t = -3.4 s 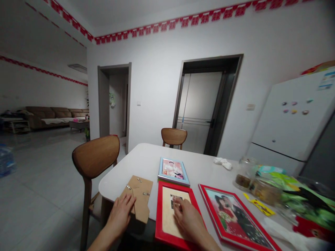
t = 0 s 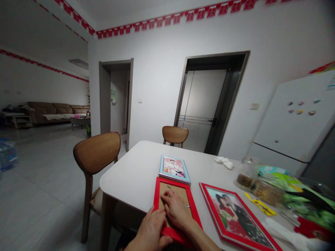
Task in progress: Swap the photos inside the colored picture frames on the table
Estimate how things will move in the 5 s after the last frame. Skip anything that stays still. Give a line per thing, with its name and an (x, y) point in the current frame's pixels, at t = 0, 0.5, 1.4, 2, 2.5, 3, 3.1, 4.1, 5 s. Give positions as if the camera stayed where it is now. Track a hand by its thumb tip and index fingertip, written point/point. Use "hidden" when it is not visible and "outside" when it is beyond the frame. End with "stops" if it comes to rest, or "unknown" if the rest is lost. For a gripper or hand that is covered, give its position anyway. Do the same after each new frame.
red picture frame: (176, 207) (174, 206) (175, 206) (201, 189) (244, 203) (248, 214) (239, 212) (239, 215) (239, 215)
purple wedding photo with cream back: hidden hidden hidden (204, 188) (245, 202) (248, 213) (239, 211) (239, 214) (239, 214)
light blue picture frame: (174, 168) (174, 168) (174, 168) (174, 168) (174, 168) (174, 168) (174, 168) (168, 176) (173, 210)
brown backing board of the blue frame: hidden hidden hidden hidden hidden hidden hidden (152, 184) (173, 208)
pink portrait photo with cream back: (174, 167) (174, 167) (174, 167) (174, 167) (174, 167) (174, 167) (174, 167) (169, 175) hidden
left hand: (170, 240)/(171, 216) (167, 244)/(168, 214) (178, 235)/(181, 226) (204, 200)/(197, 194) (224, 216)/(218, 203) (223, 238)/(225, 219) (212, 231)/(210, 211) (172, 187)/(170, 183) (178, 239)/(183, 231)
right hand: (167, 202)/(161, 200) (170, 189)/(169, 187) (183, 188)/(181, 189) (198, 201)/(193, 199) (259, 208)/(251, 200) unknown

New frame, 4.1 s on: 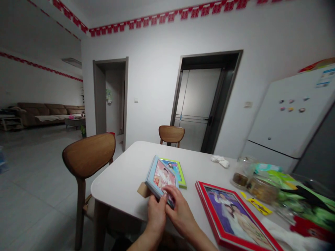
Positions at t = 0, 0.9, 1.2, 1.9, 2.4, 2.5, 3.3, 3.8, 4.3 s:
light blue picture frame: (163, 180) (168, 216) (166, 215) (168, 216) stops
brown backing board of the blue frame: (145, 190) (169, 215) stops
left hand: (167, 192)/(165, 188) (173, 250)/(179, 240) outside/(174, 233) (155, 250)/(164, 230) (153, 249)/(159, 219) (153, 249)/(159, 220) (154, 246)/(160, 222) stops
right hand: (166, 203)/(164, 190) (188, 216)/(186, 211) (189, 227)/(184, 213) (179, 209)/(176, 209) (169, 235)/(163, 232) (168, 233)/(162, 232) (170, 227)/(164, 229) (164, 231)/(160, 232) (167, 234)/(162, 234)

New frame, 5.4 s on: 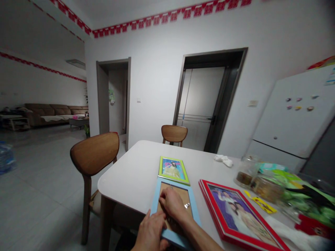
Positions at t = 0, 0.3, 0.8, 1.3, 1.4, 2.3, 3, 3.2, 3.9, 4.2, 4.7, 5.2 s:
light blue picture frame: (175, 210) (174, 210) (175, 210) (175, 210) (175, 210) (181, 213) (177, 212) (180, 212) (180, 209) (178, 211) (176, 211) (179, 211)
brown backing board of the blue frame: (175, 208) (172, 209) (174, 210) (174, 209) (175, 209) (170, 201) (140, 195) stops
pink portrait photo with cream back: hidden hidden hidden hidden hidden hidden (177, 210) (179, 210) (165, 195) (149, 203) (149, 203) (160, 190)
left hand: (162, 244)/(168, 217) (162, 246)/(168, 220) (163, 246)/(169, 219) (163, 244)/(169, 217) (164, 243)/(170, 216) (164, 218)/(162, 198) (130, 196)/(129, 187) (138, 199)/(138, 187) (154, 191)/(155, 179) (136, 200)/(131, 188) (153, 236)/(161, 216) (143, 183)/(145, 180)
right hand: (162, 198)/(161, 201) (169, 191)/(170, 189) (170, 192)/(168, 188) (173, 206)/(174, 201) (175, 212)/(174, 205) (173, 201)/(168, 192) (196, 212)/(194, 197) (196, 204)/(197, 191) (195, 201)/(197, 188) (196, 210)/(196, 199) (195, 211)/(194, 201) (177, 204)/(172, 199)

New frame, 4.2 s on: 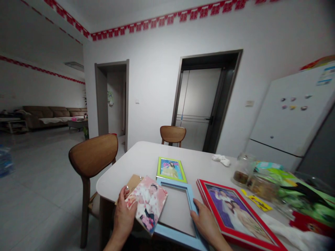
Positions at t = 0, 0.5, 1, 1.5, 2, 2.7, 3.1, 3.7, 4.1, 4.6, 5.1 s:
pink portrait photo with cream back: (147, 203) (148, 203) (158, 190) (184, 206) (177, 206) (179, 206) (180, 208) (176, 208) stops
left hand: (135, 200)/(129, 188) (151, 235)/(158, 215) (141, 183)/(143, 180) (167, 231)/(167, 209) (174, 243)/(174, 223) (170, 244)/(172, 229) (168, 245)/(171, 229) (170, 248)/(174, 229) (169, 240)/(174, 230) (166, 243)/(173, 227) (121, 211)/(124, 195)
right hand: (194, 209)/(194, 198) (192, 211)/(192, 201) (174, 203)/(170, 199) (191, 198)/(188, 194) (184, 200)/(181, 194) (186, 201)/(183, 194) (187, 202)/(183, 196) (184, 203)/(188, 201) (185, 212)/(185, 215) (180, 209)/(180, 206) (134, 213)/(137, 202)

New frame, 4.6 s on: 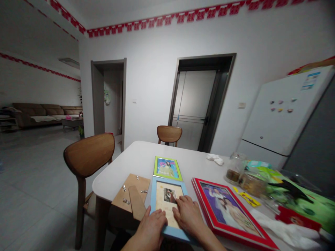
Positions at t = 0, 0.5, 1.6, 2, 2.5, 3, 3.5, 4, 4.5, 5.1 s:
brown backing board of the blue frame: (132, 194) (132, 193) (171, 205) (170, 205) (171, 205) (169, 205) (167, 204) (164, 205) (170, 208) (182, 206)
left hand: (163, 240)/(170, 224) (118, 210)/(122, 194) (169, 240)/(168, 222) (165, 235)/(166, 218) (164, 235)/(167, 219) (163, 235)/(166, 217) (162, 237)/(167, 220) (161, 244)/(165, 220) (159, 245)/(165, 219) (172, 237)/(180, 224)
right hand: (177, 207)/(177, 204) (131, 212)/(134, 200) (181, 225)/(176, 215) (171, 227)/(166, 218) (180, 210)/(177, 202) (177, 205)/(175, 203) (163, 208)/(155, 206) (166, 185)/(167, 187) (167, 184)/(168, 185) (188, 187)/(185, 188)

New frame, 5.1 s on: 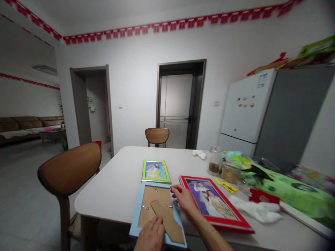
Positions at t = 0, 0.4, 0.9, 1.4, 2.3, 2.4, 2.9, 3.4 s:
light blue picture frame: (158, 210) (175, 189) (218, 196) (207, 189) (194, 182) stops
pink portrait photo with cream back: hidden (177, 187) (218, 194) (207, 188) (194, 180) stops
lime green picture frame with photo: (156, 172) (156, 172) (156, 172) (156, 172) (151, 196) (150, 197) (139, 185) (150, 204)
left hand: (160, 241)/(167, 225) (169, 185)/(164, 181) (204, 211)/(195, 194) (193, 212)/(191, 192) (158, 227)/(156, 208) (161, 232)/(162, 212) (136, 189)/(133, 175) (138, 224)/(131, 208)
right hand: (172, 186)/(170, 188) (178, 197)/(171, 195) (231, 196)/(224, 191) (225, 198)/(225, 192) (210, 206)/(209, 194) (192, 217)/(190, 202) (159, 212)/(159, 198) (161, 223)/(159, 209)

